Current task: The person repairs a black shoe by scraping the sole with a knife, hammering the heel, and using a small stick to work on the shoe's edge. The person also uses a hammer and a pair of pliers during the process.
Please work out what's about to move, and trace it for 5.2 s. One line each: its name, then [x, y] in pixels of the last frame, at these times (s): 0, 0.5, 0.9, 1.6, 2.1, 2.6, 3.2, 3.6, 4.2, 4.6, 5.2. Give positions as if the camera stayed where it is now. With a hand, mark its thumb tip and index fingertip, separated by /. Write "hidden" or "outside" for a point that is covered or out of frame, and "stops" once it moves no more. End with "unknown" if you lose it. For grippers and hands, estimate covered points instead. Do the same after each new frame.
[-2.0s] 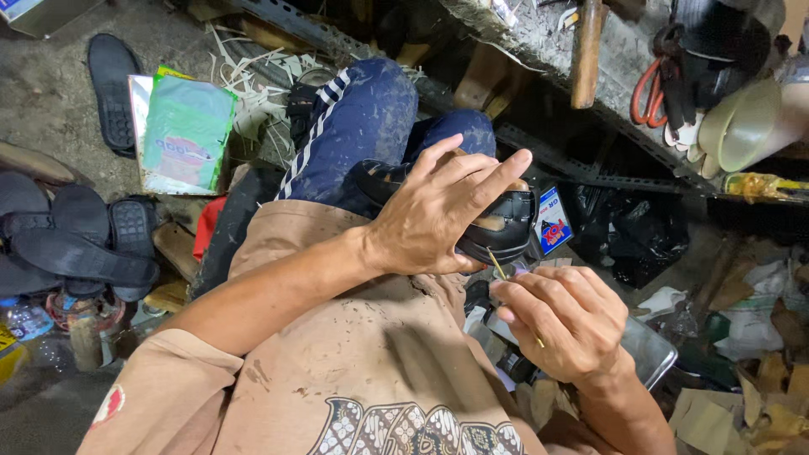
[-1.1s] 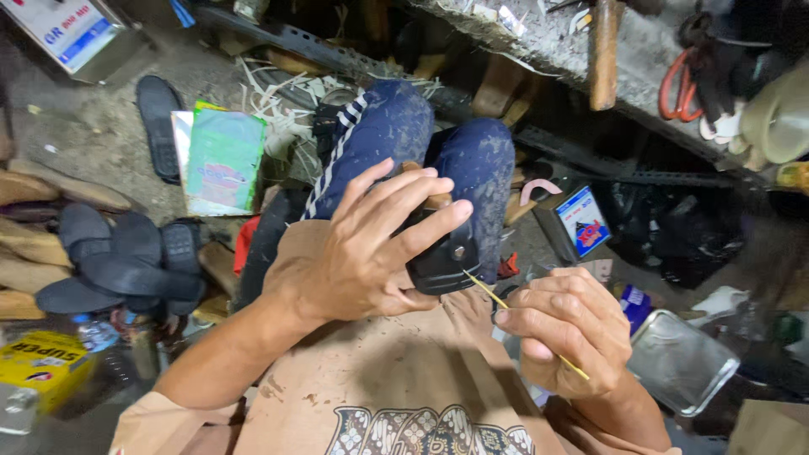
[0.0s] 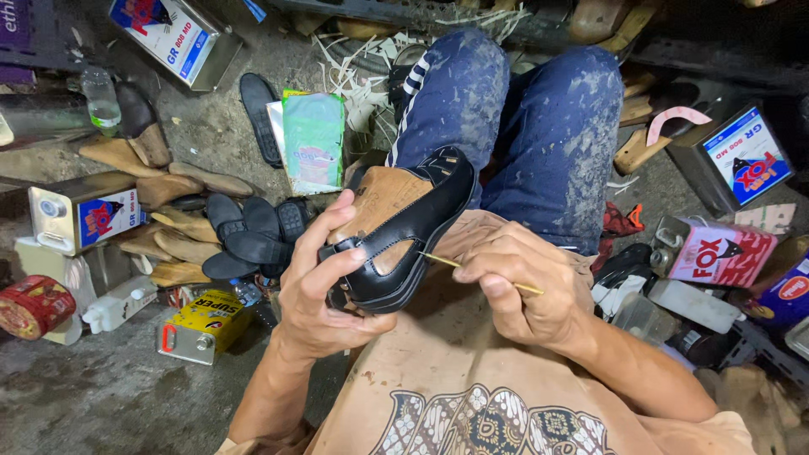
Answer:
black leather shoe on wooden last: [404, 227] [404, 228] [445, 210] [501, 183] [500, 181] [497, 179] [500, 181] [501, 178] stops
thin yellow stick: [483, 273] [458, 307] [589, 211] [550, 229] [512, 239] [562, 235] [576, 174] [545, 232] [585, 227] [605, 224] [622, 219]
black rubber sole: [427, 253] [427, 254] [454, 239] [500, 211] [501, 211] [503, 209] [504, 207] stops
left hand: [389, 295]/[357, 262] [386, 298]/[349, 266] [404, 296]/[356, 230] [446, 229]/[490, 224] [437, 231]/[492, 224] [441, 229]/[493, 221] [441, 235]/[517, 220] [446, 235]/[515, 218] [448, 231]/[517, 217] [436, 232]/[515, 218] [440, 225]/[507, 216]
right hand: [496, 281]/[468, 278] [472, 318]/[441, 311] [582, 244]/[573, 203] [556, 243]/[540, 217] [521, 252]/[505, 237] [568, 248]/[552, 241] [542, 217]/[562, 175] [548, 247]/[529, 229] [585, 237]/[565, 232] [613, 231]/[583, 229] [637, 225]/[603, 224]

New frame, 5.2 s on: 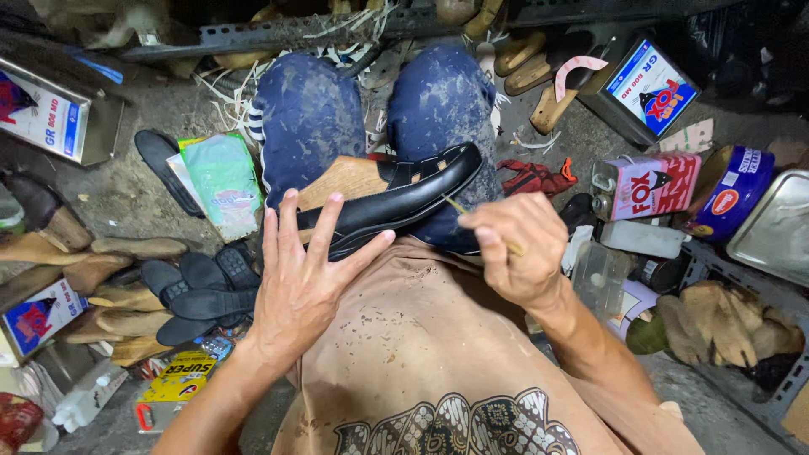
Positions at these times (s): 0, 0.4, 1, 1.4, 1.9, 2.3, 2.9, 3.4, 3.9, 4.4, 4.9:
black leather shoe on wooden last: [379, 196] [383, 198] [386, 199] [394, 197] [408, 239] [401, 256] [413, 255] [382, 252] [345, 234] [330, 231] [326, 215]
thin yellow stick: [483, 225] [508, 211] [528, 176] [502, 155] [485, 225] [474, 241] [490, 371] [493, 356] [409, 342] [401, 307] [385, 264]
black rubber sole: [392, 225] [391, 226] [394, 228] [399, 226] [419, 285] [410, 306] [425, 301] [388, 299] [364, 279] [359, 259] [344, 238]
left hand: [331, 263]/[390, 240] [337, 260]/[385, 242] [331, 261]/[379, 244] [331, 252]/[346, 220] [461, 286]/[372, 210] [444, 299]/[347, 230] [454, 294]/[383, 233] [425, 291]/[329, 227] [350, 292]/[324, 249] [329, 301]/[297, 258] [296, 293]/[261, 267]
right hand: [492, 231]/[473, 230] [522, 215]/[494, 213] [551, 175]/[514, 179] [470, 209]/[477, 162] [443, 294]/[447, 251] [442, 305]/[446, 262] [485, 406]/[470, 356] [497, 401]/[470, 343] [419, 375]/[391, 337] [412, 331]/[380, 309] [391, 277]/[370, 272]

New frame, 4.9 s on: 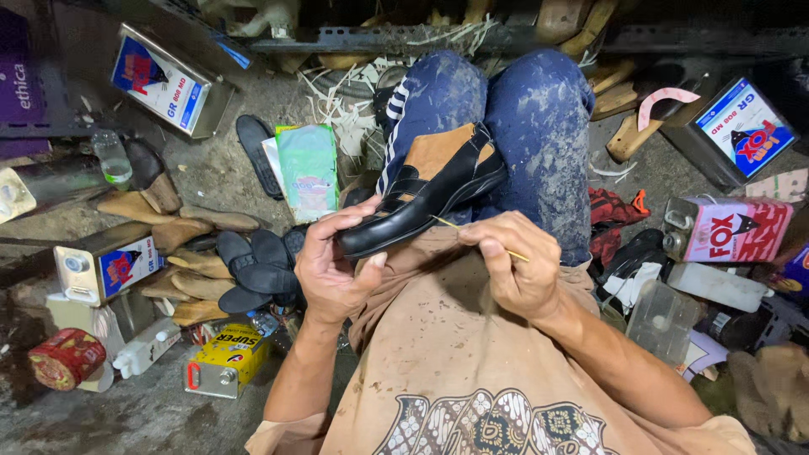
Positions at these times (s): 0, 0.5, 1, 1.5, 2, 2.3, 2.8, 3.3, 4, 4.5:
black leather shoe on wooden last: [427, 190] [421, 192] [419, 196] [414, 193] [415, 199] [411, 202] [414, 201] [499, 219] [508, 216] [499, 152]
thin yellow stick: [480, 239] [484, 220] [503, 205] [527, 188] [546, 179] [543, 164] [543, 185] [571, 231] [670, 131] hidden
black rubber sole: [440, 214] [437, 215] [431, 216] [428, 217] [426, 222] [424, 223] [426, 223] [503, 280] [511, 265] [535, 173]
left hand: [389, 257]/[362, 229] [379, 262]/[350, 235] [370, 262]/[342, 238] [364, 265]/[335, 240] [360, 271]/[329, 248] [354, 276]/[324, 253] [363, 276]/[331, 254] [530, 284]/[499, 225] [543, 284]/[532, 219] [558, 182]/[548, 141]
right hand: [487, 251]/[463, 247] [494, 222]/[471, 222] [512, 208]/[489, 206] [536, 189]/[509, 195] [561, 173]/[528, 186] [560, 158]/[528, 172] [562, 179]/[527, 189] [525, 291]/[542, 242] [604, 211]/[626, 121] outside

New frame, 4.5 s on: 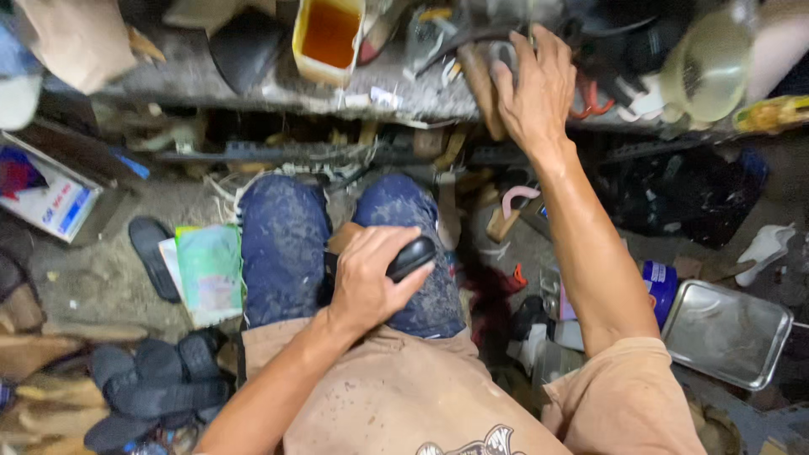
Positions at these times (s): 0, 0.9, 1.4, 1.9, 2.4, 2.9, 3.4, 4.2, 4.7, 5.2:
black leather shoe on wooden last: [386, 253] [363, 256] [364, 258] [379, 256] [396, 254] [394, 255] [399, 255] [386, 288] [372, 293] [362, 289]
wooden-handled hammer: [478, 76] [481, 254] [477, 267] [517, 245] [530, 248] [538, 268] [537, 253] [565, 391] [516, 359] [494, 328]
black rubber sole: [415, 268] hidden hidden [426, 273] [429, 274] [428, 274] [432, 271] [399, 322] [382, 330] [362, 326]
left hand: [433, 274]/[420, 243] [453, 272]/[435, 245] [453, 273]/[436, 245] [448, 276]/[437, 244] [453, 274]/[442, 244] [451, 277]/[443, 246] [452, 275]/[443, 244] [426, 334]/[413, 281] [409, 339]/[398, 285] [390, 337]/[384, 279]
right hand: [497, 80]/[513, 51] [480, 286]/[477, 259] [480, 286]/[463, 261] [492, 263]/[510, 279] [520, 254]/[510, 274] [476, 281]/[472, 270] [509, 268]/[506, 311] [536, 374]/[546, 381] [487, 349]/[483, 331] [474, 330]/[468, 323]

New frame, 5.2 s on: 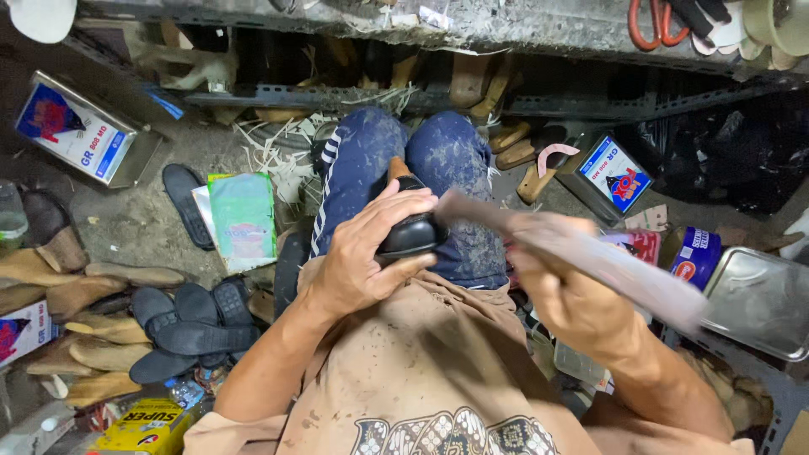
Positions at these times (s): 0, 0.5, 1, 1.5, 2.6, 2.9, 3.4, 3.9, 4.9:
black leather shoe on wooden last: [407, 215] [403, 215] [393, 218] [385, 213] [381, 206] [401, 228] [421, 258] [403, 244] [362, 227]
wooden-handled hammer: [562, 250] [535, 264] [542, 245] [524, 231] [531, 220] [579, 87] [547, 5] [539, 8] [539, 8]
dark metal pliers: [695, 15] [695, 15] [695, 15] [695, 15] [695, 15] [695, 15] [695, 15] [695, 15] outside
black rubber sole: [407, 254] [403, 251] [392, 254] [384, 252] [380, 245] [403, 270] [437, 328] [407, 249] [367, 229]
left hand: [437, 266]/[431, 205] [433, 267]/[427, 206] [415, 265]/[415, 208] [405, 263]/[398, 212] [392, 266]/[388, 208] [424, 282]/[412, 219] [447, 330]/[435, 258] [398, 194]/[408, 171] [323, 164]/[348, 149]
right hand: [529, 260]/[521, 255] [519, 288]/[510, 284] [511, 255]/[508, 254] [495, 252]/[486, 276] [503, 243]/[487, 249] [558, 102]/[567, 88] [531, 22]/[550, 8] [569, 114]/[577, 89] [650, 11]/outside

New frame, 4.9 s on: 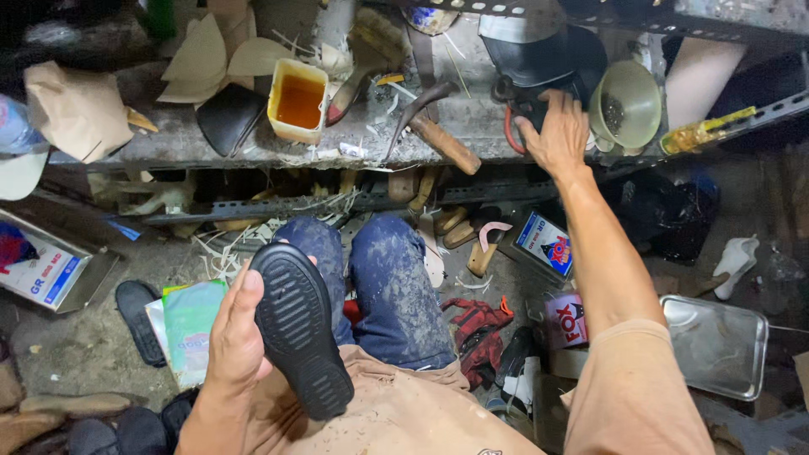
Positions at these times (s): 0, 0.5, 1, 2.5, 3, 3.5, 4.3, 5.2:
black leather shoe on wooden last: [301, 329] [288, 330] [316, 319] [319, 315] [348, 359] [346, 312] stops
dark metal pliers: [528, 107] [467, 222] [383, 368] [491, 133] stops
black rubber sole: [302, 331] [278, 341] [302, 338] [309, 320] [295, 374] outside outside outside
left hand: [256, 280]/[283, 261] [265, 283]/[279, 250] [323, 331]/[315, 278] [264, 267]/[291, 274] [310, 322]/[283, 288] outside [203, 441]/[190, 418] [382, 329]/[380, 284]
right hand: [520, 128]/[542, 106] [456, 246]/[461, 235] [408, 398]/[388, 391] [361, 363]/[361, 293] [397, 334]/[376, 318] [381, 321]/[369, 300] [364, 341]/[358, 304] [437, 195]/[448, 170]

